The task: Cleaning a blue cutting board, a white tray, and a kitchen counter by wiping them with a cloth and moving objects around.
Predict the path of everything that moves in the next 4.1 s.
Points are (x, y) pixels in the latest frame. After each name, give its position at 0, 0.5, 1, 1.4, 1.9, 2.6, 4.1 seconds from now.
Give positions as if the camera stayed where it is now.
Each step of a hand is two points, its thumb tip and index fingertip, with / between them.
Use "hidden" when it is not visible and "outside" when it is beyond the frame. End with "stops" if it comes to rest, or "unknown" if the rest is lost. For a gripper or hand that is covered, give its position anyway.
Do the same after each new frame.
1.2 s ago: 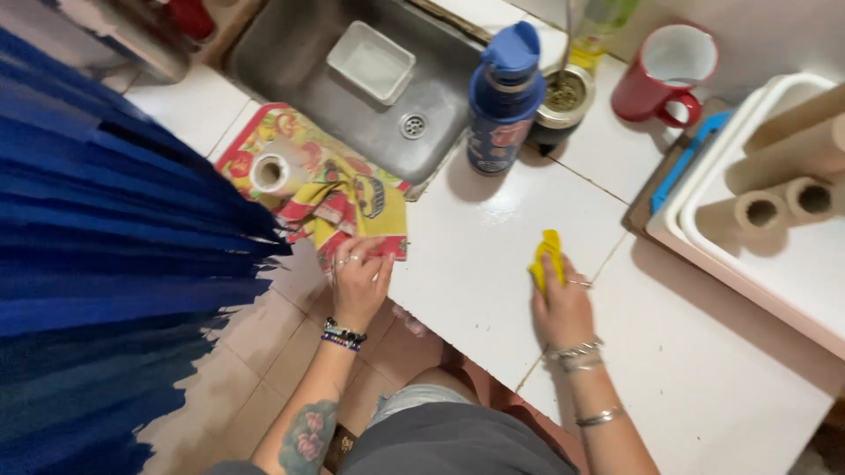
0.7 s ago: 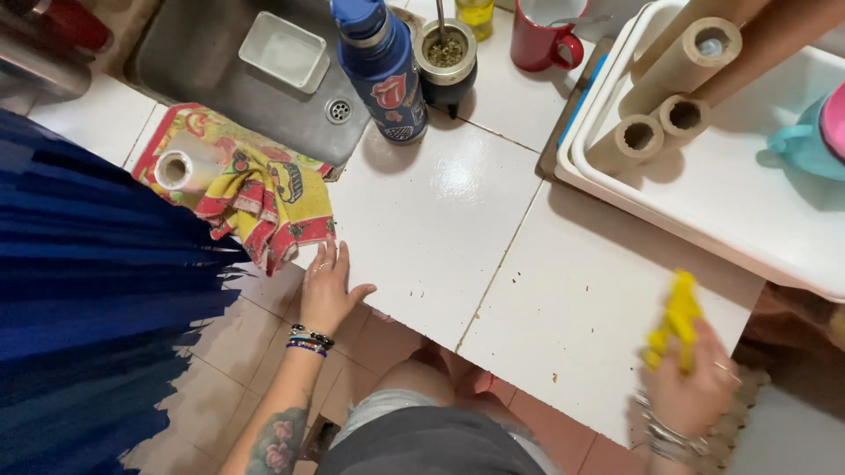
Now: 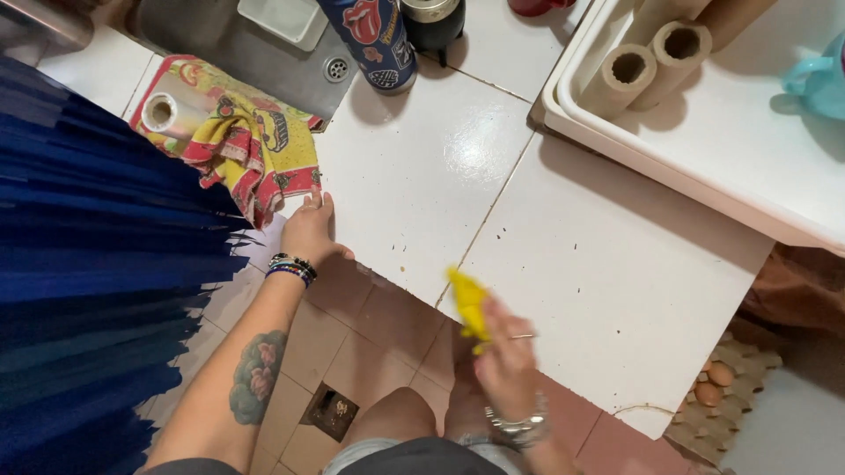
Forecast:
yellow cleaning cloth: (469, 306) (419, 249) (718, 285) (461, 197) (499, 267) (555, 261) (688, 318)
right hand: (496, 340)/(497, 307) (438, 281)/(425, 257) (663, 288)/(691, 265) (477, 232)/(464, 200) (501, 296)/(504, 269) (586, 295)/(572, 263) (673, 370)/(675, 314)

